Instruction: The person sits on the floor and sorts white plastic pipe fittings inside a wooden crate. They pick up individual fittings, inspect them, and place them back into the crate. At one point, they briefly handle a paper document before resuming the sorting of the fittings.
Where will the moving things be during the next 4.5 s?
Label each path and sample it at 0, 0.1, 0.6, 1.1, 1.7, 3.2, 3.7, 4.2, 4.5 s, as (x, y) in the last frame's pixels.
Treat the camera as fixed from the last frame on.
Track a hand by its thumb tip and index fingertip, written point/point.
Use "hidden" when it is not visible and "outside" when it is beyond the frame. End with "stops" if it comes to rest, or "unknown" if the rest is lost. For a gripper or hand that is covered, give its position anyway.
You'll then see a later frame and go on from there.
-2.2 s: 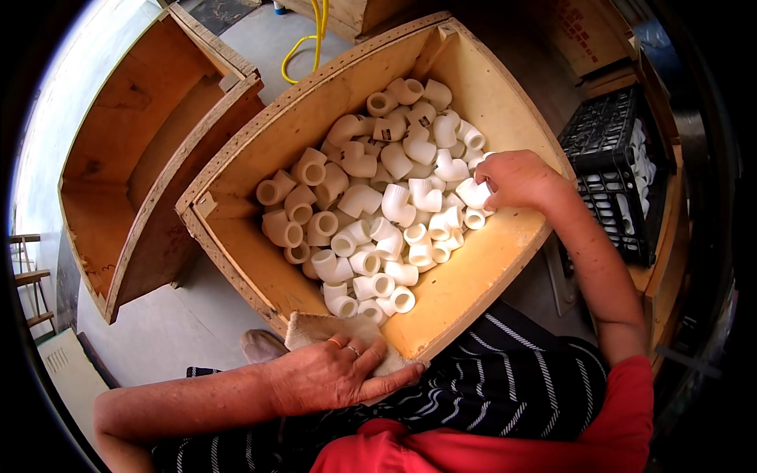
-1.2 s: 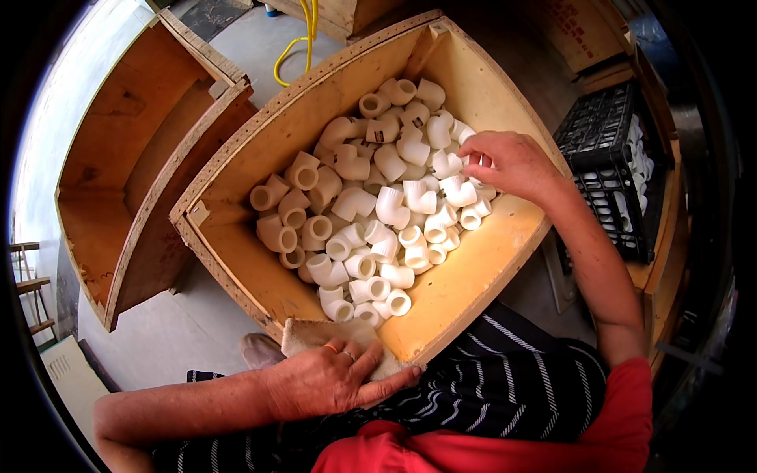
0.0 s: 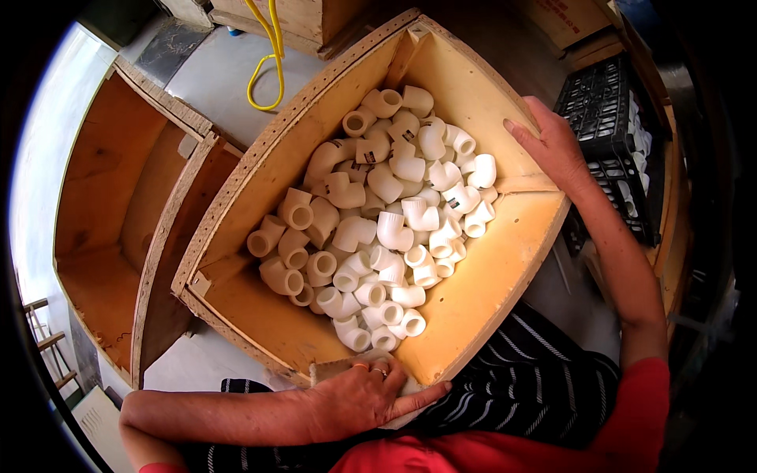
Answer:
wooden crate of white pipe fittings: (374, 213) (373, 212) (373, 203) (371, 203) (359, 197) (365, 203) stops
beige cloth: (355, 370) (353, 370) (375, 383) (378, 382) (383, 377) (359, 387) stops
left hand: (386, 395)/(449, 385) (389, 398)/(451, 385) (402, 438)/(434, 362) (410, 432)/(416, 351) (414, 398)/(406, 347) (353, 164)/(353, 137) (347, 168)/(351, 139) (340, 165)/(344, 141) (354, 160)/(354, 129)
right hand: (508, 123)/(516, 109) (508, 124)/(516, 110) (502, 119)/(516, 113) (492, 113)/(509, 111) unknown

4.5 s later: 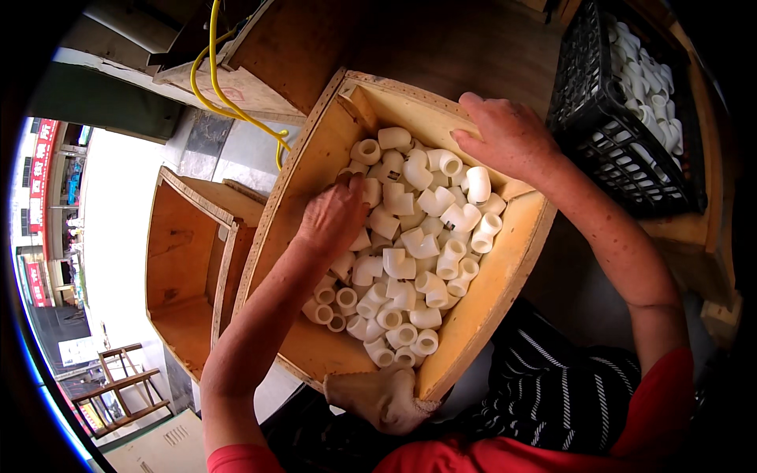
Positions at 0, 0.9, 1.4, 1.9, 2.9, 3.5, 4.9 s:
left hand: (364, 206)/(357, 179) (392, 182)/(376, 172) (389, 183)/(374, 167) (376, 183)/(380, 162) (378, 182)/(381, 159) (372, 183)/(379, 159) (380, 182)/(381, 160)

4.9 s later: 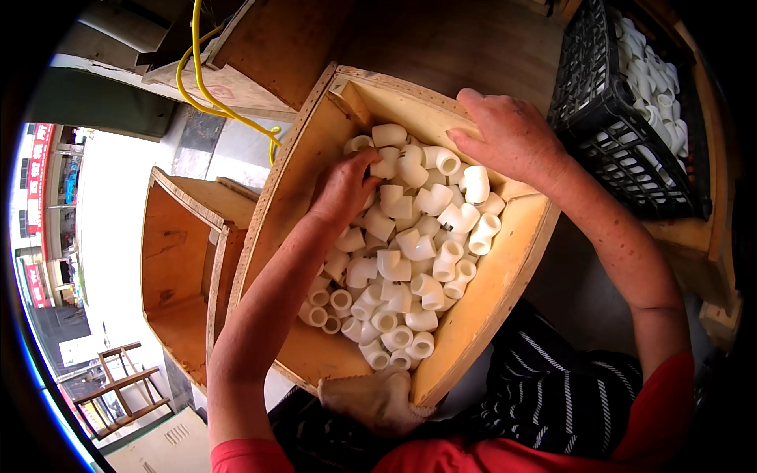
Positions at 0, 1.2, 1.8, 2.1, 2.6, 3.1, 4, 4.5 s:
left hand: (376, 179)/(377, 157) (359, 164)/(359, 153) (403, 176)/(391, 150) (417, 187)/(405, 148) (427, 173)/(418, 151) (434, 172)/(433, 146) (411, 179)/(408, 146) (421, 186)/(414, 145)

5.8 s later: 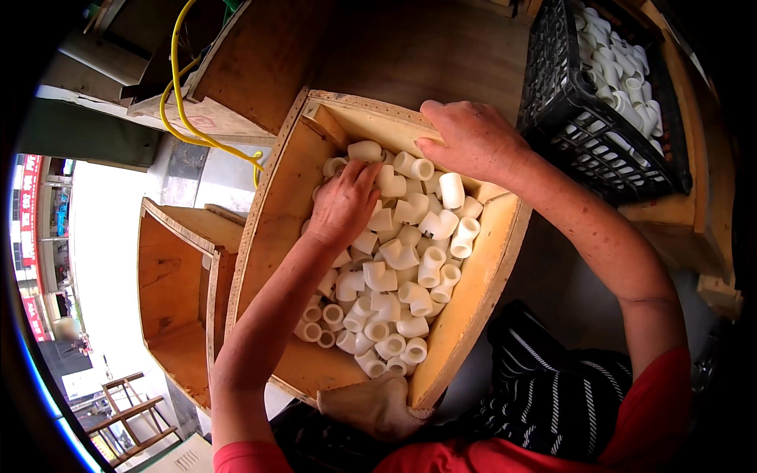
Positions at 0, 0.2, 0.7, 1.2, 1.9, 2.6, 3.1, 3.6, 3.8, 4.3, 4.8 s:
left hand: (374, 195)/(375, 166) (375, 194)/(376, 165) (394, 208)/(394, 171) (404, 225)/(401, 202) (408, 214)/(444, 191) (424, 206)/(447, 193) (424, 205)/(447, 193) (432, 203)/(455, 181) (432, 201)/(453, 177) (442, 198)/(450, 189) (426, 226)/(423, 201)

